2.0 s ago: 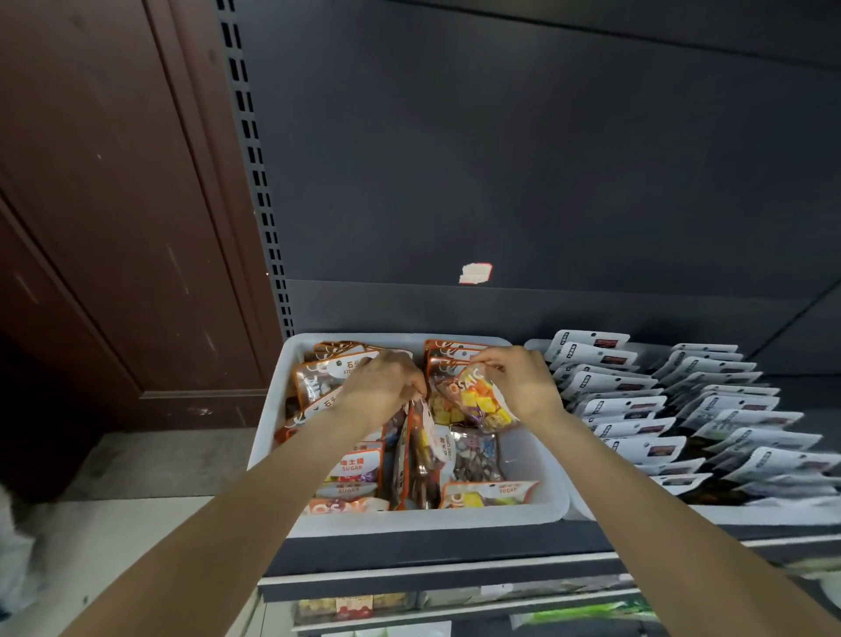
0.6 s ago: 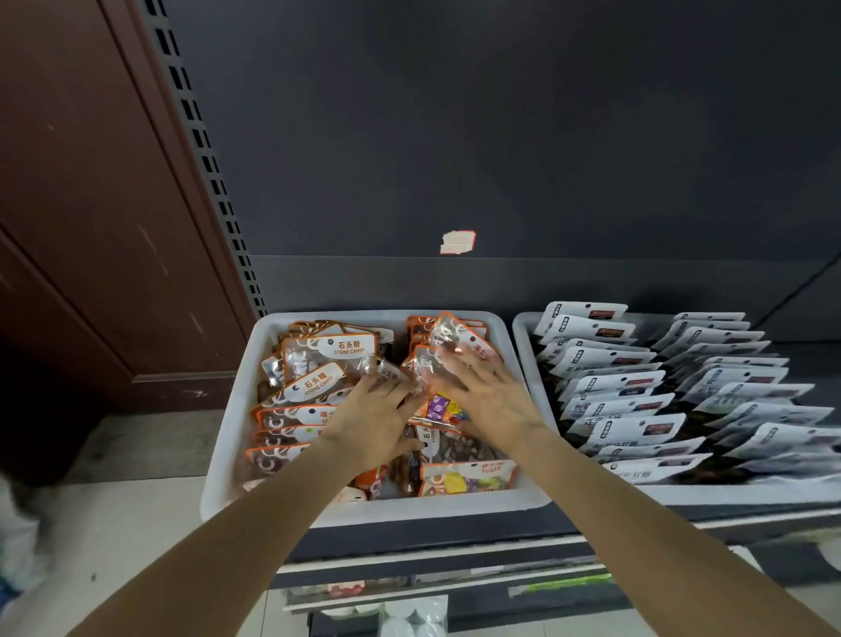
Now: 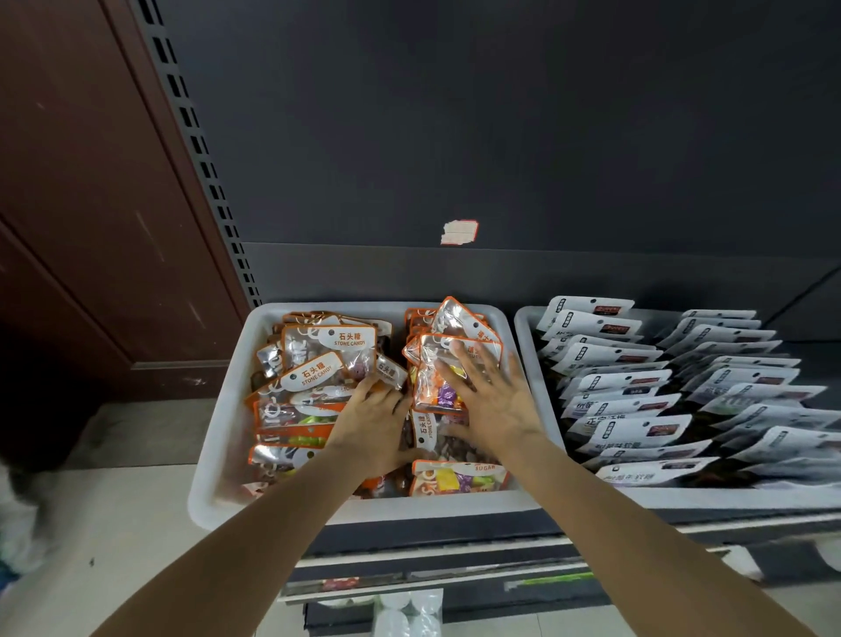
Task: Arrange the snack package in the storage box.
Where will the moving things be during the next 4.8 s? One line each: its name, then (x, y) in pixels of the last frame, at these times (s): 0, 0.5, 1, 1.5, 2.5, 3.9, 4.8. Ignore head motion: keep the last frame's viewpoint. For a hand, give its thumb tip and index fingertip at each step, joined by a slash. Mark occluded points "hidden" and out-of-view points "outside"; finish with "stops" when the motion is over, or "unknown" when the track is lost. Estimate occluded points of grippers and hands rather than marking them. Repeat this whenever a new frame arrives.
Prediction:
orange fruit candy packet: (447, 372) (444, 373) (444, 364) (442, 379) (426, 404) stops
brown stone candy packet: hidden (421, 432) (401, 413) (392, 382) (396, 363) (384, 342) (318, 372)
left hand: (435, 445)/(413, 384) (435, 435)/(409, 415) (386, 384)/(386, 378) (381, 343)/(377, 354) (369, 330)/(380, 323) (274, 366)/(276, 346) (290, 356)/(312, 329)
right hand: (439, 418)/(440, 352) (440, 417)/(441, 350) (469, 402)/(454, 340) (456, 393)/(453, 340) (420, 352)/(448, 296) (421, 321)/(427, 340) (333, 375)/(343, 357)

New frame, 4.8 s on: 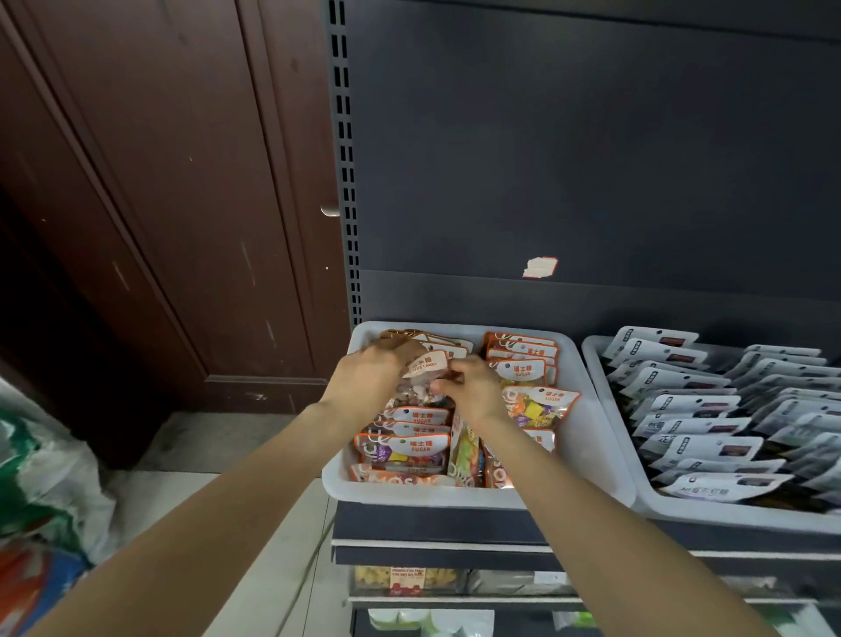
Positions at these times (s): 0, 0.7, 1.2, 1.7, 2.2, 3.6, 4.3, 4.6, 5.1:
orange fruit candy packet: (536, 407) (528, 400) (526, 401) (522, 392) stops
orange fruit candy packet: (513, 462) (513, 462) (513, 462) (541, 447) (540, 427) (526, 413) (549, 463) (549, 463) (543, 416)
brown stone candy packet: (533, 453) (533, 453) (533, 453) (533, 453) (533, 453) (512, 440) (538, 416) (550, 460) (539, 466)
left hand: (406, 362)/(423, 341) (519, 433)/(531, 408) (507, 477)/(508, 423) (502, 449)/(504, 412) (505, 473)/(502, 413) (490, 421)/(498, 396) (510, 419)/(507, 390) (519, 436)/(520, 377) (489, 427)/(499, 421)
right hand: (432, 382)/(438, 368) (534, 437)/(533, 383) (539, 455)/(539, 385) (558, 440)/(547, 414) (566, 429)/(550, 397) (561, 435)/(525, 370) (539, 398)/(538, 394) (540, 432)/(526, 422) (549, 404)/(533, 388)

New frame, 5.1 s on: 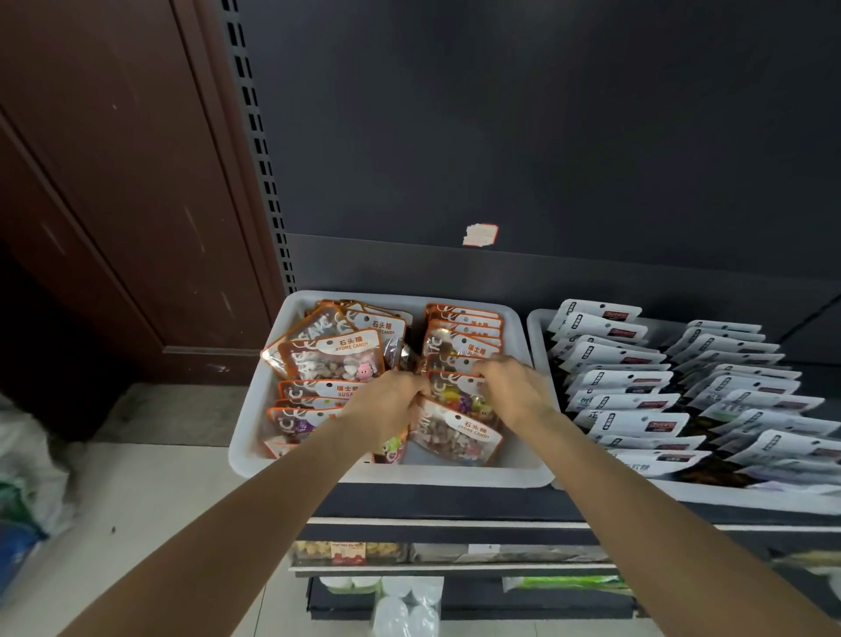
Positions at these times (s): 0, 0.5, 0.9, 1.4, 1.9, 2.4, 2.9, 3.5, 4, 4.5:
orange fruit candy packet: (463, 391) (451, 425) (451, 425) (451, 425) (451, 425) (451, 425) (451, 425) (451, 425) (451, 425) hidden
brown stone candy packet: (456, 432) (456, 432) (458, 439) (490, 396) (485, 375) (394, 359) (366, 374) (354, 369) stops
orange packet with green candies: (392, 447) (392, 447) (392, 428) (405, 399) (435, 432) stops
orange fruit candy packet: (302, 420) (302, 420) (302, 420) (302, 420) (302, 420) (302, 420) (302, 420) (302, 420) (302, 420) (350, 423)
left hand: (417, 402)/(430, 396) (392, 401)/(406, 356) (385, 404)/(420, 366) (405, 358)/(423, 346) (434, 376)/(445, 349) (300, 369)/(322, 362) (299, 360)/(313, 353) (307, 366)/(339, 329) (317, 376)/(339, 324) (336, 402)/(367, 371)
right hand: (484, 379)/(469, 362) (447, 417)/(449, 414) (459, 419)/(453, 420) (502, 355)/(496, 352) (491, 343)/(484, 340) (400, 319)/(392, 319) (345, 342)/(341, 319) (378, 356)/(379, 333) (365, 401)/(360, 400) (434, 414)/(433, 387)

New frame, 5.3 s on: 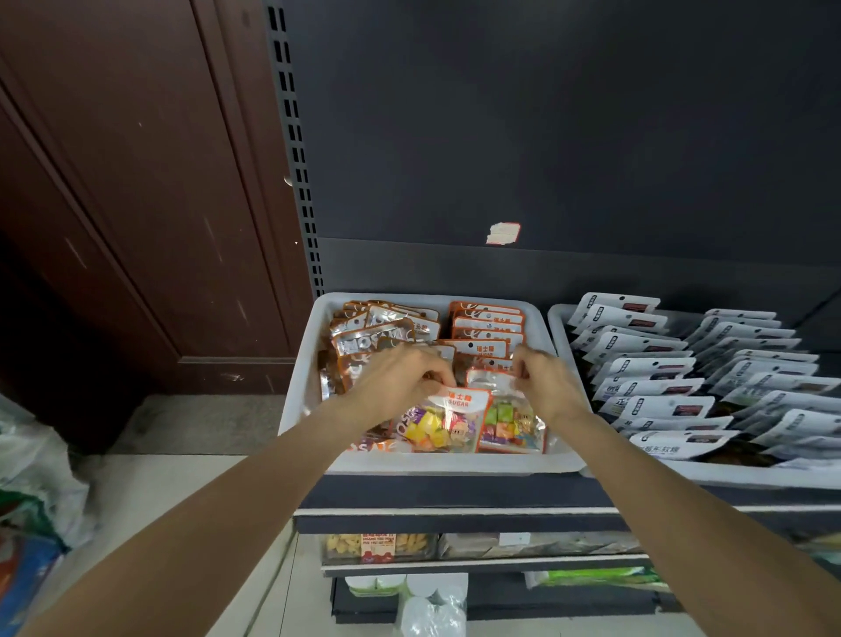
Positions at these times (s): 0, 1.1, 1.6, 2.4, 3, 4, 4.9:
orange packet with green candies: (509, 418) (478, 398) hidden hidden hidden hidden hidden
orange fruit candy packet: (443, 420) (481, 429) (470, 427) hidden hidden hidden hidden
orange fruit candy packet: (381, 445) hidden (386, 435) (472, 422) (491, 431) (519, 444) (519, 444)
orange fruit candy packet: hidden hidden hidden (403, 426) (420, 414) (493, 414) (493, 414)
left hand: (444, 384)/(454, 382) (428, 402)/(441, 376) (365, 416)/(378, 416) (387, 413)/(403, 405) (394, 383)/(412, 384) (444, 361)/(452, 334) (468, 365)/(468, 347)
right hand: (518, 380)/(517, 375) (491, 404)/(482, 360) (478, 410)/(472, 364) (509, 408)/(508, 413) (521, 410)/(508, 403) (508, 345)/(499, 325) (501, 340)/(497, 327)

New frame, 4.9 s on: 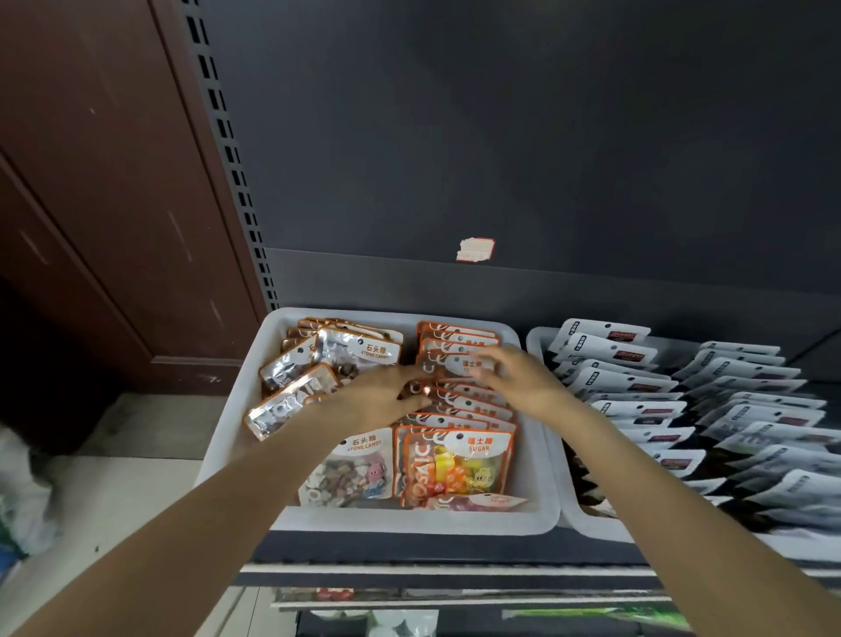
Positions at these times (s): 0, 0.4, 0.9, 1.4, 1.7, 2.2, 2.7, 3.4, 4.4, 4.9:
left hand: (429, 399)/(433, 376) (432, 389)/(414, 336) (429, 383)/(424, 337) (413, 367)/(404, 327) (427, 393)/(428, 359) (436, 358)/(429, 326) (427, 359)/(418, 318) (445, 392)/(445, 349) (401, 407)/(411, 407) (410, 398)/(403, 374)
right hand: (469, 371)/(467, 354) (460, 359)/(465, 338) (476, 377)/(469, 339) (487, 369)/(489, 322) (496, 375)/(504, 335) (489, 354)/(479, 350) (488, 363)/(487, 318) (506, 374)/(501, 363) (490, 395)/(480, 388) (498, 391)/(491, 399)

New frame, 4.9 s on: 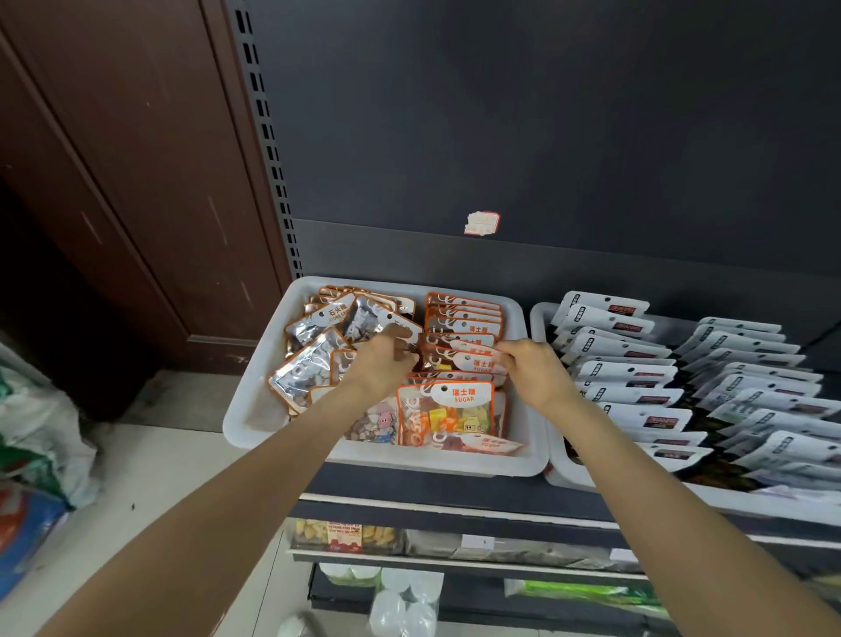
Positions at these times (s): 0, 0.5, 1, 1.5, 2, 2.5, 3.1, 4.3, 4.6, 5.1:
orange fruit candy packet: (445, 410) (445, 410) (445, 410) (445, 410) (445, 410) (445, 410) (445, 410) (463, 399) (454, 387) (448, 399)
left hand: (416, 354)/(411, 334) (436, 340)/(437, 308) (432, 369)/(448, 359) (438, 369)/(440, 340) (432, 346)/(412, 332) (425, 346)/(421, 333) (390, 372)/(405, 365) (431, 406)/(441, 397) (412, 393)/(425, 388) (406, 406)/(421, 403)
right hand: (498, 353)/(493, 362) (494, 329)/(484, 316) (492, 331)/(478, 320) (483, 325)/(478, 329) (473, 354)/(472, 348) (499, 354)/(485, 333) (502, 379)/(488, 369) (503, 389)/(498, 393) (486, 388)/(483, 372) (475, 391)/(467, 388)

